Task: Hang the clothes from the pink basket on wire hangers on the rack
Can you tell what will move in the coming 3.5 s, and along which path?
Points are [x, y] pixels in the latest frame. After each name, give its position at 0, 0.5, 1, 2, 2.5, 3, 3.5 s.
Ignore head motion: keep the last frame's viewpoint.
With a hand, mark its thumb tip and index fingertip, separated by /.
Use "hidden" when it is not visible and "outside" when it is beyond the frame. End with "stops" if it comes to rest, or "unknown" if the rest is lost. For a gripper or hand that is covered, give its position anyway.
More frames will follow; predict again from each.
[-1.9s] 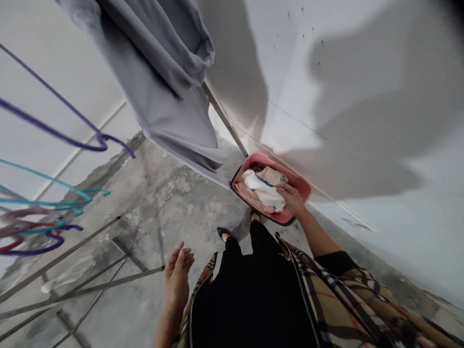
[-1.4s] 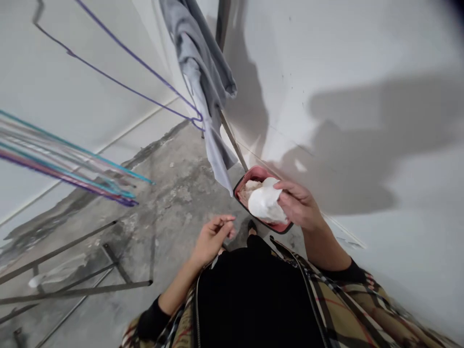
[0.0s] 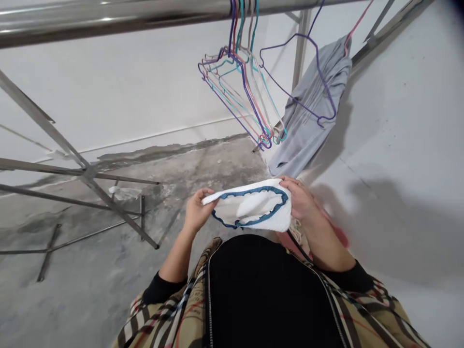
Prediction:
white top with blue trim: [252, 206] [245, 215] [237, 220] [200, 229] [202, 225] [188, 212] [204, 205]
purple wire hanger: [236, 97] [236, 97] [236, 97] [239, 106] [241, 113] [250, 204] [244, 215]
left hand: [218, 200]/[213, 195] [205, 205]/[206, 199] [203, 218]/[203, 224] [192, 214]/[195, 220] [194, 205]/[197, 199] [181, 191]/[181, 185] [200, 197]/[201, 190]
right hand: [279, 186]/[275, 182] [262, 190]/[257, 192] [266, 187]/[260, 189] unknown

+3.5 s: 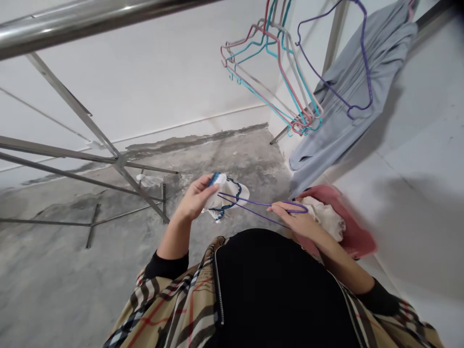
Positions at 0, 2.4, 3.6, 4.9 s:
white top with blue trim: [226, 196] [245, 199] [238, 196] [59, 183]
purple wire hanger: [265, 208] [242, 188] [223, 174] outside
left hand: [222, 188]/[223, 181] [201, 197]/[205, 192] [190, 184]/[186, 176] [24, 163]/[5, 162]
right hand: [273, 206]/[267, 213] [287, 184]/[284, 186] [264, 195]/[257, 200] [258, 214]/[253, 213]

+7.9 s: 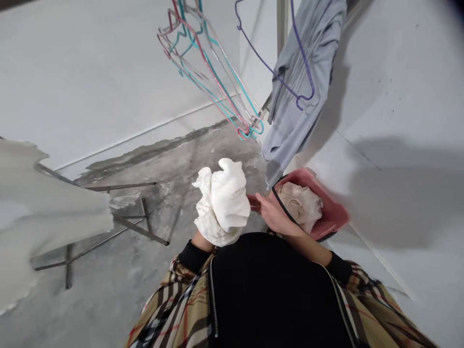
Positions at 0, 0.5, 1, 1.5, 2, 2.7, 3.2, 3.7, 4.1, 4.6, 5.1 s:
plain white top: hidden [232, 194] [269, 176] [216, 216] [203, 210] [233, 201] [202, 214] [223, 224] [225, 215] [239, 210] [245, 211]
right hand: [254, 196]/[246, 201] [283, 164]/[273, 161] [263, 182]/[264, 173] [241, 217]/[234, 194] [237, 208]/[233, 204] [307, 160]/[298, 161] [232, 202]/[225, 194] [226, 198]/[217, 197] [238, 191]/[233, 191] [239, 200]/[237, 198] [269, 189]/[266, 186]

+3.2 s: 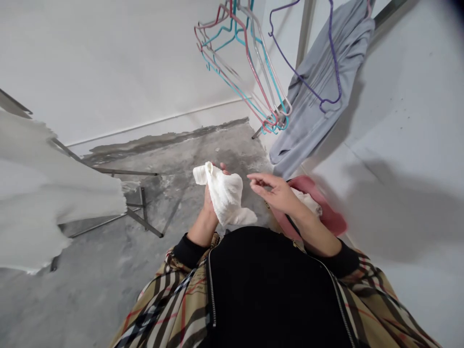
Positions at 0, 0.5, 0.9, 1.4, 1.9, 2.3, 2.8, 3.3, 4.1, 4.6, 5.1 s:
plain white top: [225, 195] [244, 206] [252, 196] [259, 196] [263, 198] [250, 186] [261, 193] [265, 198] [231, 204] [218, 224] [219, 219]
pink wire hanger: [236, 66] [236, 66] [236, 66] [236, 66] [236, 66] [236, 66] [236, 66] [236, 66] [236, 66] [236, 69] [223, 81]
left hand: [212, 166]/[222, 165] [251, 188]/[253, 194] [234, 186]/[228, 181] [248, 195]/[239, 186] [225, 192]/[227, 184] [210, 171]/[210, 168] [218, 186]/[222, 180] [230, 187]/[231, 193] [217, 180]/[216, 188] [216, 200]/[213, 192] [218, 201]/[218, 192]
right hand: [252, 189]/[244, 181] [245, 186]/[236, 184] [260, 178]/[255, 178] [262, 186]/[258, 185] [291, 179]/[286, 178] [291, 179]/[287, 178] [299, 174]/[296, 172] [299, 175]/[298, 173] [284, 168]/[277, 168] [272, 110]/[262, 92] [259, 102]/[252, 101]

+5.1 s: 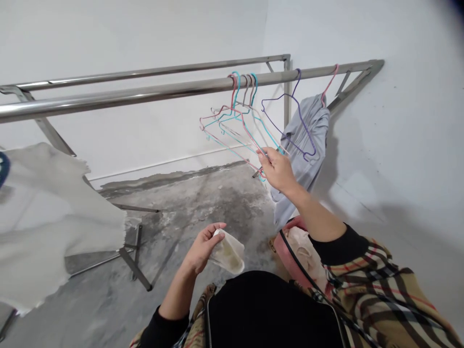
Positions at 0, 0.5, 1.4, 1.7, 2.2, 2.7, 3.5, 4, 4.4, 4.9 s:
plain white top: [227, 253] [220, 254] [232, 256] [228, 249] [228, 233] [232, 237] [246, 233] [245, 235] [254, 234] [254, 228]
pink wire hanger: [233, 140] [254, 129] [287, 113] [281, 143] [267, 235] [264, 237] [263, 222] [268, 221] [249, 216] [253, 219]
left hand: [227, 234]/[226, 226] [224, 232]/[223, 225] [233, 234]/[231, 225] [225, 224]/[224, 217] [222, 212]/[223, 206] [231, 214]/[232, 209] [240, 220]/[242, 217] [242, 218]/[246, 213] [220, 220]/[223, 214] [218, 226]/[221, 222]
right hand: [260, 155]/[255, 153] [278, 152]/[274, 137] [312, 135]/[307, 132] [313, 185]/[306, 180] [279, 245]/[272, 244] [275, 243]/[268, 249] [275, 223]/[276, 215] [261, 228]/[261, 229] [285, 223]/[282, 222] [290, 223]/[284, 219]

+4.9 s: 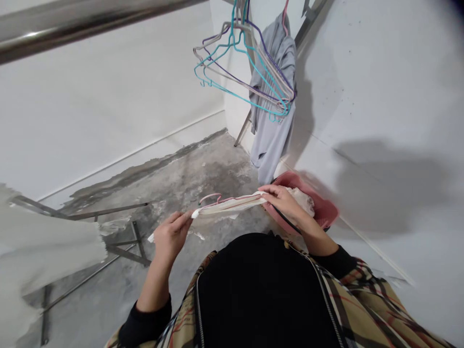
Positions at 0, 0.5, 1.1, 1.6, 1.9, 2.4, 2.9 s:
plain white top: [228, 208] [229, 211] [237, 212] [237, 210] [237, 213] [199, 204] [161, 231]
pink wire hanger: [225, 200] [223, 200] [239, 193] [239, 187] [233, 193] [199, 183] [90, 200]
left hand: [189, 217]/[193, 211] [196, 212]/[200, 208] [182, 212]/[183, 209] [170, 209]/[168, 202] [186, 204]/[187, 196] [240, 215]/[231, 199] [133, 223]/[131, 213]
right hand: [264, 194]/[258, 190] [261, 197]/[262, 200] [279, 194]/[272, 191] [280, 197]/[273, 193] [274, 201]/[266, 199] [235, 210]/[229, 196] [239, 211]/[237, 190]

